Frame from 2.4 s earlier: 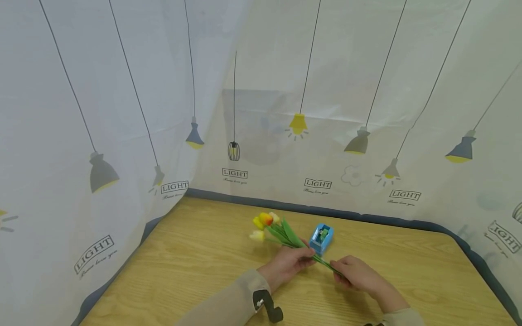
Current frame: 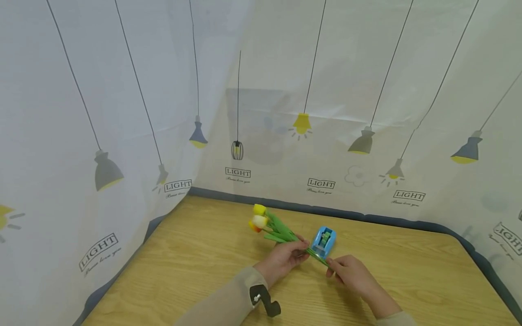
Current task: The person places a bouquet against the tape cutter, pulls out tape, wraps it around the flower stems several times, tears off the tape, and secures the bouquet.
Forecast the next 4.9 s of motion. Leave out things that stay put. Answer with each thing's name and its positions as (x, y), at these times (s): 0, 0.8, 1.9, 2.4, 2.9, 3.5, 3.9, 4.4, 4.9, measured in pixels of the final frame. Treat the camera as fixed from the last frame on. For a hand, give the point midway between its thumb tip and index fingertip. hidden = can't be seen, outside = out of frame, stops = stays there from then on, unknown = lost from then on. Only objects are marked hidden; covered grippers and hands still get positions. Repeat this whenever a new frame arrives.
blue tape dispenser: (324, 242) (324, 242) (326, 243) (327, 246) (327, 247) (327, 247) (329, 250) stops

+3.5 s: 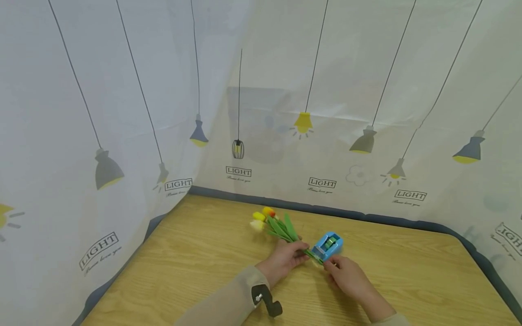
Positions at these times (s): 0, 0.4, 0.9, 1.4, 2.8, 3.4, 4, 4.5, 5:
bouquet of tulips: (293, 238) (293, 237) (294, 237) (293, 236) (301, 237) (301, 238) (301, 239) (301, 240) (298, 227)
left hand: (305, 238) (305, 236) (306, 239) (305, 236) (308, 241) (307, 241) (307, 242) (306, 243) (304, 225)
right hand: (322, 261) (324, 262) (322, 263) (322, 263) (318, 257) (310, 261) (313, 259) (313, 259) (309, 253)

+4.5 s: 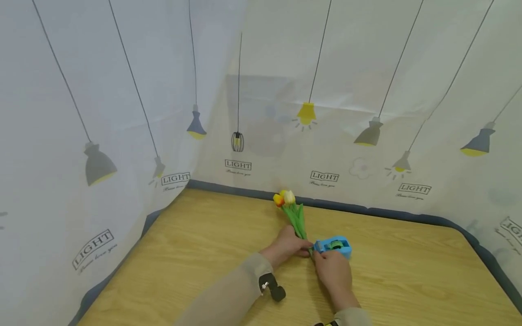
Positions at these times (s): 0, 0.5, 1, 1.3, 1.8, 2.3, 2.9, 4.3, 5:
bouquet of tulips: (303, 235) (300, 222) (301, 204) (310, 210) (318, 211) (350, 193) (340, 193) (338, 196) (338, 198)
left hand: (308, 239) (306, 221) (307, 204) (314, 216) (316, 214) (329, 240) (328, 238) (329, 244) (326, 245)
right hand: (315, 255) (312, 249) (310, 235) (311, 238) (317, 236) (333, 219) (331, 215) (337, 215) (334, 218)

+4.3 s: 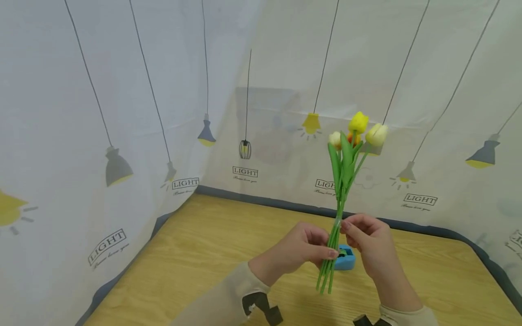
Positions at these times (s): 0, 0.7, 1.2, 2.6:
bouquet of tulips: (341, 201) (341, 203) (288, 215) (275, 241)
left hand: (332, 249) (329, 250) (284, 246) (267, 266)

